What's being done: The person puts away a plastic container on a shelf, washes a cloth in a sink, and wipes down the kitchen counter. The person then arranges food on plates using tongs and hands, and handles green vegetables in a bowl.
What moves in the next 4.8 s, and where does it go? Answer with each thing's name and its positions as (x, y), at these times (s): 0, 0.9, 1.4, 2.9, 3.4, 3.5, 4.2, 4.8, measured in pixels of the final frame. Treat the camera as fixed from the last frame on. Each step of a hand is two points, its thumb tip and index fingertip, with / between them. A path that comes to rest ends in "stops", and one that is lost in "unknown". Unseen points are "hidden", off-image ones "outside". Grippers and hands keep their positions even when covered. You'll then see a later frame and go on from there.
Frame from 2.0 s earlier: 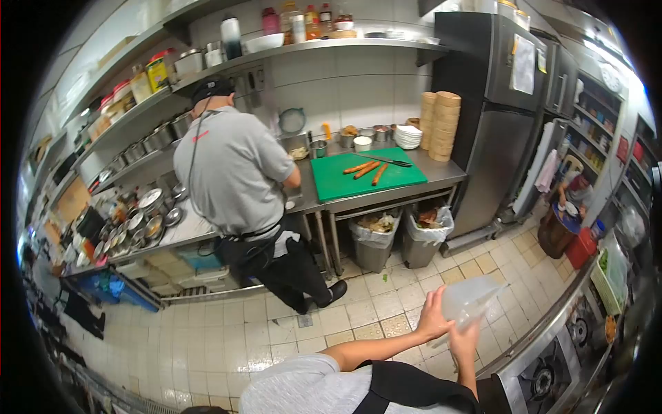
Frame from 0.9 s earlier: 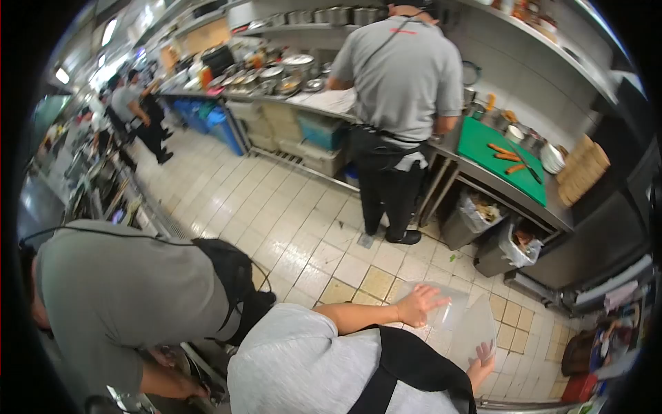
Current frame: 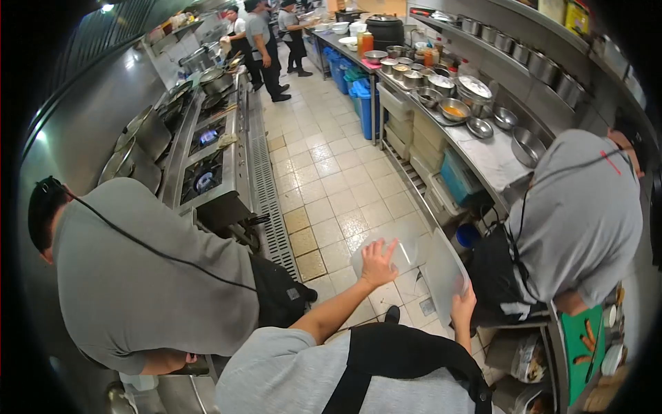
clear plastic container: (393, 252) (330, 84) (314, 65) (301, 30) (299, 24) (300, 23) (310, 18) (315, 16)
translucent plastic lid: (445, 277) (338, 79) (316, 63) (303, 30) (300, 24) (301, 23) (310, 18) (315, 16)
left hand: (392, 265)/(396, 240) (312, 105)/(306, 106) (297, 77)/(301, 76) (285, 35)/(290, 37) (284, 27)/(287, 28) (285, 25)/(288, 27) (295, 21)/(300, 21) (298, 24)/(303, 25)
right hand: (460, 297)/(464, 275) (319, 98)/(318, 83) (318, 51)/(313, 44) (320, 21)/(319, 22) (317, 17)/(317, 18) (317, 17)/(318, 17) (321, 14)/(325, 15) (320, 14)/(326, 15)

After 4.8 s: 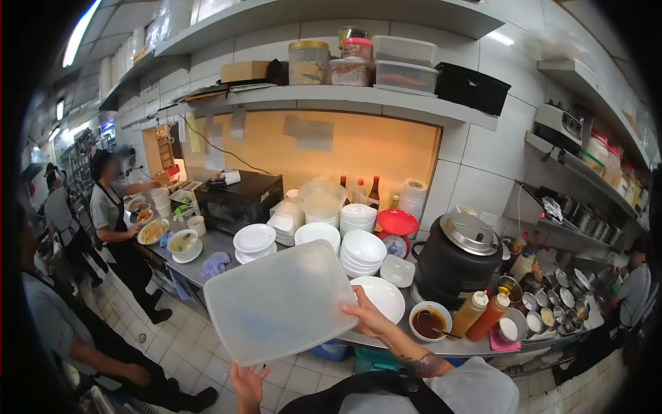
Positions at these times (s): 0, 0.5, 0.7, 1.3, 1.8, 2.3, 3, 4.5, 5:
clear plastic container: (281, 303) (294, 339) (294, 335) (351, 259) (489, 45) hidden hidden hidden hidden
translucent plastic lid: (281, 301) (294, 340) (294, 337) (352, 266) (489, 49) hidden hidden hidden hidden
purple cloth: (214, 264) (214, 264) (214, 264) (214, 264) (214, 264) (214, 264) (214, 264) (297, 315) (335, 292)
left hand: (230, 363)/(239, 348) (233, 374)/(238, 360) (229, 364)/(239, 350) (247, 258)/(280, 254) (301, 323)/(302, 319) (293, 404)/(284, 410) (241, 413)/outside (180, 317)/(180, 317) (195, 313)/(195, 313)
right hand: (341, 306)/(345, 290) (339, 283)/(331, 279) (349, 300)/(337, 272) (422, 266)/(427, 269) (518, 65)/(525, 20) (481, 64)/(485, 53) (231, 168)/(229, 167) (283, 314)/(293, 311) (323, 293)/(332, 287)

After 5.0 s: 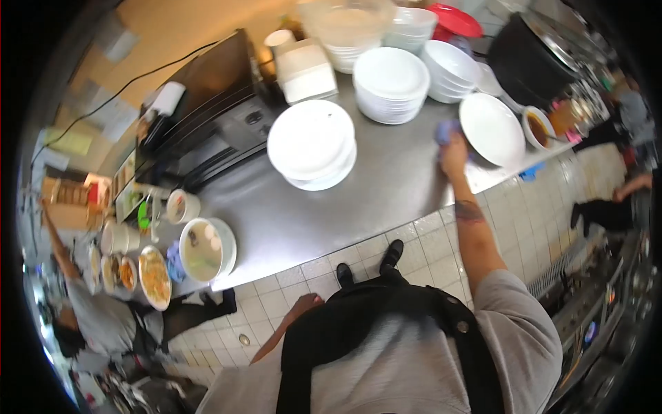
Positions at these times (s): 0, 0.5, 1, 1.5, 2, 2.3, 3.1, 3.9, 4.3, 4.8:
purple cloth: (447, 132) (438, 132) (282, 144) (300, 111) (411, 133) (372, 186) (465, 172) (594, 211) (572, 255) (602, 223)
left hand: (323, 303)/(318, 300) (269, 187)/(279, 192) (269, 152)/(271, 154) (277, 146)/(273, 151) (279, 146)/(274, 149) (263, 145)/(264, 154) (393, 201)/(393, 204) (577, 175)/(576, 178) (612, 167)/(611, 169) (625, 153)/(624, 153)
right hand: (447, 143)/(451, 131) (443, 145)/(441, 127) (296, 155)/(281, 151) (308, 111)/(299, 111) (408, 131)/(400, 136) (365, 200)/(355, 181) (464, 186)/(465, 171) (604, 213)/(604, 213) (575, 273)/(574, 278) (596, 259)/(595, 260)

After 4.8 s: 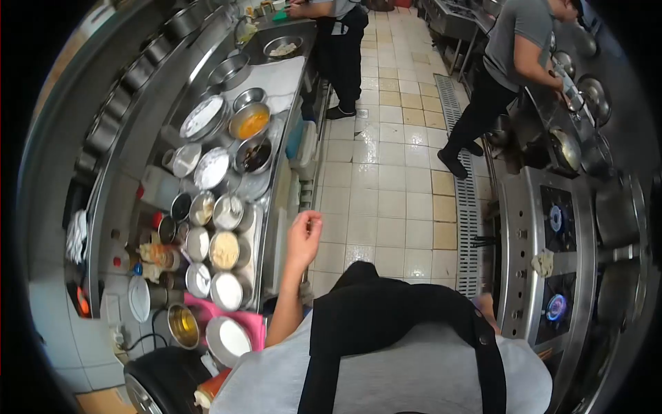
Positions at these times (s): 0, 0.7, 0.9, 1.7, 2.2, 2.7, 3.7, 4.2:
purple cloth: (442, 246) (436, 91) (439, 81) (463, 13) outside (483, 8) (486, 6) (489, 5)
left hand: (318, 221)/(318, 219) (395, 27)/(395, 27) (407, 36)/(407, 37) (433, 5)/(433, 5) outside/(471, 4) (480, 2)/(483, 7) outside/(484, 2) outside/(488, 4)
right hand: (475, 296)/(476, 298) (451, 84)/(453, 89) (449, 67)/(449, 71) (477, 13)/(475, 14) outside (519, 28)/(521, 30) (522, 48)/(526, 51) (505, 47)/(510, 48)

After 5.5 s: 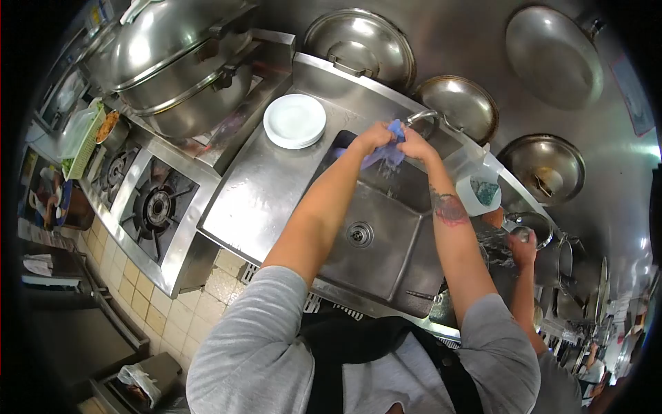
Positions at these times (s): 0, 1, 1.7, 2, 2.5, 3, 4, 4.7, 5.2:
purple cloth: (383, 150) (363, 158) (368, 164) (367, 153) (368, 165) (385, 150) (384, 143) (376, 144) (377, 144)
left hand: (395, 139)/(397, 137) (225, 387)/(227, 388) (206, 350)/(209, 350) (223, 367)/(225, 369) (249, 246)/(247, 254) (387, 134)/(381, 137) (381, 134)/(381, 144) (378, 129)/(382, 132) (385, 142)/(387, 148)
right hand: (400, 142)/(395, 130) (381, 126)/(386, 128) (396, 131)/(394, 133) (391, 124)/(391, 126) (374, 134)/(373, 137) (386, 141)/(383, 139) (391, 127)/(391, 130) (386, 139)/(383, 143) (379, 131)/(385, 142)

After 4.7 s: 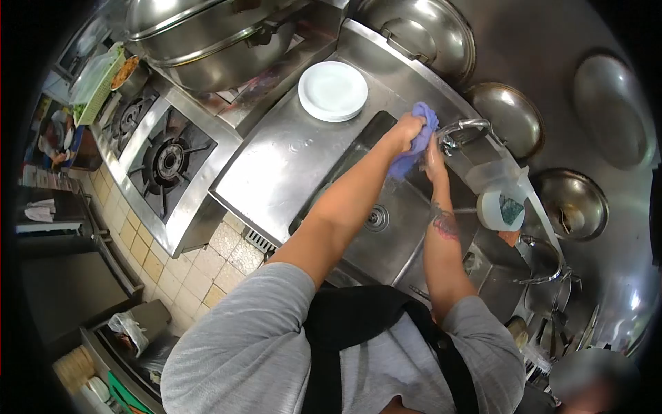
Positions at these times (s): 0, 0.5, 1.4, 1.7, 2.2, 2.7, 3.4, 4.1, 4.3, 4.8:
purple cloth: (417, 137) (419, 138) (403, 160) (407, 155) (411, 148) (412, 149) (401, 223) (403, 240) (404, 230) (399, 223)
left hand: (424, 123)/(427, 127) (428, 138)/(427, 143) (391, 159)/(384, 163) (246, 274)/(255, 267) (220, 296)/(231, 291) (264, 280)/(274, 276) (388, 202)/(396, 208) (415, 248)/(414, 245) (413, 249)/(409, 243) (396, 236)/(388, 230)
right hand: (428, 134)/(423, 136) (427, 127)/(429, 139) (410, 154)/(409, 148) (421, 150)/(421, 145) (429, 143)/(429, 137) (432, 148)/(427, 135) (400, 222)/(400, 216) (405, 223)/(399, 210) (400, 213)/(394, 200) (401, 202)/(398, 200)

